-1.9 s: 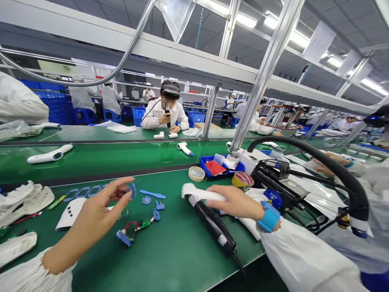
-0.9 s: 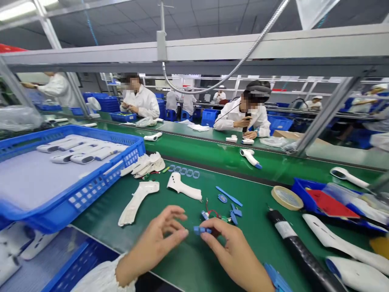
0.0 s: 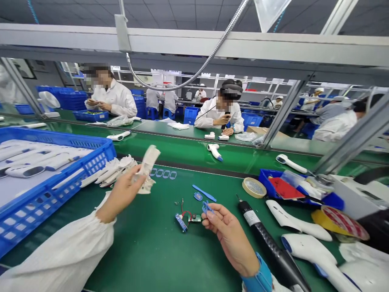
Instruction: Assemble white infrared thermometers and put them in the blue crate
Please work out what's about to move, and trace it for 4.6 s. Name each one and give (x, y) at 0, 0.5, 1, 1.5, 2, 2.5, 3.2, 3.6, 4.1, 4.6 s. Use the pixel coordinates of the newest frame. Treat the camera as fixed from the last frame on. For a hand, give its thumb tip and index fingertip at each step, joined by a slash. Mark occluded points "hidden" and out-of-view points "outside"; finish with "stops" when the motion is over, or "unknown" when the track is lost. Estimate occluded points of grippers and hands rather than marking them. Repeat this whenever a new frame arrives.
small blue button piece: (207, 208) (218, 256) (220, 248) (240, 239) (232, 252) (224, 245) (222, 234) stops
white thermometer shell half with button holes: (146, 169) (197, 222) (204, 243) (205, 250) (212, 248) (213, 246) (216, 242) (219, 239) stops
left hand: (149, 177)/(153, 168) (191, 209)/(196, 202) (182, 214)/(184, 201) (210, 251)/(213, 243) (208, 250)/(208, 252) (208, 248)/(209, 249) (219, 245)/(212, 241) (215, 236)/(210, 236) (214, 232)/(208, 236) (213, 233)/(208, 235)
right hand: (207, 211)/(206, 207) (222, 252)/(219, 246) (222, 249)/(220, 243) (240, 242)/(237, 237) (234, 249)/(229, 245) (230, 244)/(225, 238) (227, 232)/(230, 224) (223, 229)/(220, 223) (221, 226)/(223, 226) (219, 235)/(219, 222)

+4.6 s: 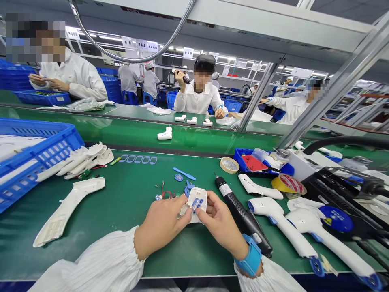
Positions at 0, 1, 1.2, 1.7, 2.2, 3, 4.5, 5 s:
small blue button piece: (197, 204) (177, 230) (177, 230) (177, 230) (177, 230) (177, 230) hidden hidden
white thermometer shell half with button holes: (193, 209) (161, 235) (161, 235) (161, 235) (161, 235) (161, 235) (177, 224) (176, 225)
green circuit board with wires and blue battery: (171, 195) (171, 195) (172, 189) (175, 186) (176, 187) (174, 212) (182, 213) (181, 213)
left hand: (190, 207)/(185, 209) (165, 207)/(164, 196) (166, 196)/(163, 192) (163, 187)/(171, 188) (164, 192)/(171, 191) (171, 205)/(174, 204) (169, 217)/(180, 209) (169, 216)/(180, 208)
right hand: (195, 207)/(195, 196) (174, 198)/(173, 193) (174, 189)/(173, 188) (181, 195)/(180, 188) (181, 201)/(180, 190) (180, 223)/(177, 226) (190, 218)/(184, 214) (188, 221)/(184, 217)

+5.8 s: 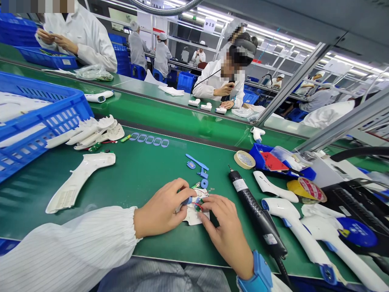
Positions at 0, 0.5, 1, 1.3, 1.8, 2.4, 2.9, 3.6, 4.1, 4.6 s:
left hand: (183, 204)/(196, 198) (182, 205)/(196, 198) (182, 204)/(196, 198) (183, 204)/(197, 198) (183, 203)/(196, 198) (185, 205)/(197, 198) (186, 205)/(197, 198) (187, 206)/(198, 202) (197, 212)/(199, 205) (195, 210)/(201, 204)
right hand: (202, 212)/(201, 210) (203, 211)/(200, 208) (204, 210)/(201, 204) (203, 210)/(201, 206) (204, 209)/(200, 203) (206, 207)/(202, 203) (206, 207)/(201, 205) (205, 207)/(201, 205) (208, 208)/(206, 193) (206, 207)/(205, 186)

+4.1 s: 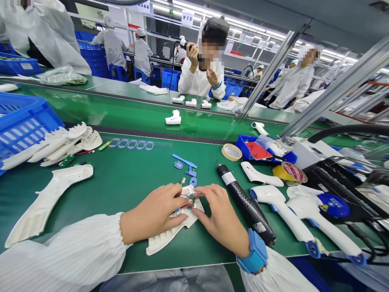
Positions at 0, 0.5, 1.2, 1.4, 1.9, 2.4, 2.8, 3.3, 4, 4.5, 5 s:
white thermometer shell half with button holes: (180, 222) (180, 218) (181, 218) (181, 218) (180, 218) (181, 217) (181, 217) (183, 215) (183, 214) (181, 218) (181, 217)
black electric screwdriver: (244, 202) (244, 202) (244, 202) (244, 202) (244, 202) (244, 202) (244, 202) (263, 191) (304, 168) (287, 185) (263, 180)
right hand: (197, 208)/(194, 193) (196, 208)/(192, 186) (195, 207)/(192, 185) (196, 206)/(191, 184) (196, 207)/(192, 187) (200, 211)/(196, 186) (262, 198)/(239, 193) unknown

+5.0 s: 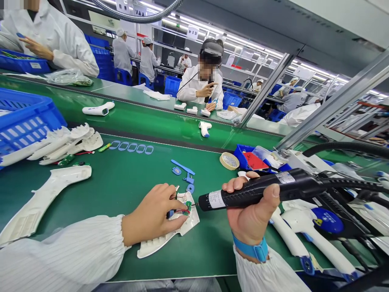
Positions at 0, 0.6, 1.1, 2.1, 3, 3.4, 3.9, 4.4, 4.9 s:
white thermometer shell half with button holes: (176, 224) (177, 223) (177, 223) (189, 215) (195, 208) (189, 218) (178, 233) stops
green circuit board with wires and blue battery: (187, 208) (187, 207) (187, 207) (194, 205) (198, 202) (193, 206) (186, 211) stops
black electric screwdriver: (258, 191) (256, 189) (230, 172) (297, 144) (282, 142) (302, 155) (301, 199) (302, 203) (310, 208)
left hand: (185, 216)/(188, 210) (184, 215)/(188, 210) (184, 217)/(187, 211) (181, 212)/(189, 206) (177, 207)/(185, 209) (179, 207)/(188, 207) (193, 209)/(197, 200) (191, 208)/(194, 209) (192, 208)/(199, 209)
right hand: (279, 185)/(251, 177) (271, 184)/(246, 176) (225, 169)/(216, 167) (299, 130)/(292, 134) (272, 129)/(269, 134) (315, 143)/(294, 145) (343, 194)/(286, 179) (342, 199)/(286, 181) (358, 205)/(293, 186)

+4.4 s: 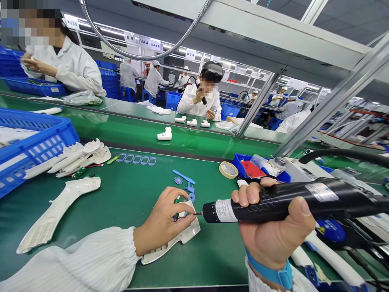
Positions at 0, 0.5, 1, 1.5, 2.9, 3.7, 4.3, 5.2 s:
green circuit board with wires and blue battery: (184, 214) (185, 214) (185, 214) hidden (182, 219) (184, 219) (211, 216) (192, 221)
black electric screwdriver: (280, 203) (285, 206) (293, 210) (293, 215) (229, 198) (209, 189) (297, 249) (242, 222)
left hand: (192, 214)/(195, 216) (193, 215)/(200, 215) (192, 216)/(196, 217) (192, 217)/(197, 217) (186, 210)/(185, 213) (185, 210)/(186, 212) (234, 159)/(232, 157) (175, 219)/(177, 209)
right hand: (304, 197)/(268, 185) (314, 201)/(273, 189) (324, 206)/(278, 191) (315, 219)/(271, 196) (216, 200)/(214, 187) (201, 191)/(201, 185) (322, 270)/(281, 265) (207, 214)/(198, 209)

